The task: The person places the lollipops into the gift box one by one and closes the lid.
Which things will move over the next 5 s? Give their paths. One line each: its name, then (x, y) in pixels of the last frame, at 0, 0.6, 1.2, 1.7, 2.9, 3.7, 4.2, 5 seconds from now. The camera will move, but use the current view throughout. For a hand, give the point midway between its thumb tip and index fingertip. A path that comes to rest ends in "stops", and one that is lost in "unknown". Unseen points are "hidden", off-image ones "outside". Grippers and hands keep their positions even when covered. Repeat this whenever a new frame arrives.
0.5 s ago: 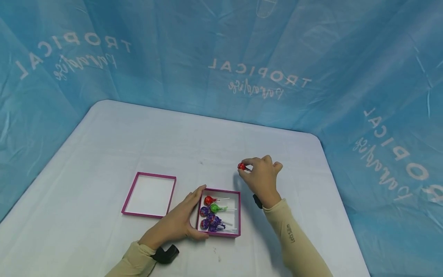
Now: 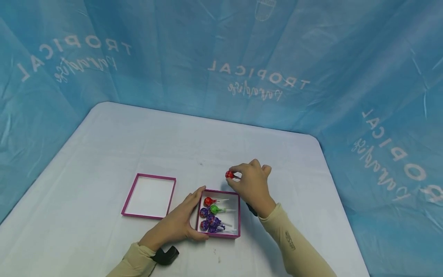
red lollipop: (230, 175) (218, 191) (215, 201) (215, 203) hidden hidden hidden hidden
right hand: (229, 176) (216, 194) (213, 203) (214, 206) (209, 196) (179, 185) (170, 189) (163, 192)

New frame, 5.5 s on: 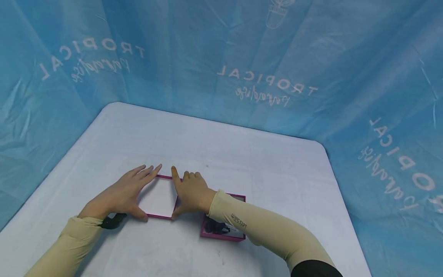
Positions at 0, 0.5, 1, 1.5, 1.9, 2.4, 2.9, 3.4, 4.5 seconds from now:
magenta gift box lid: (158, 197) (157, 197) (158, 187) (184, 190) (223, 181) (232, 197) (233, 201) (232, 206) hidden
left hand: (155, 193) (157, 194) (155, 180) (176, 172) (198, 183) (212, 203) (212, 200) (215, 204) unknown
right hand: (172, 192) (170, 196) (171, 187) (202, 181) (242, 179) (251, 187) (253, 202) (248, 209) unknown

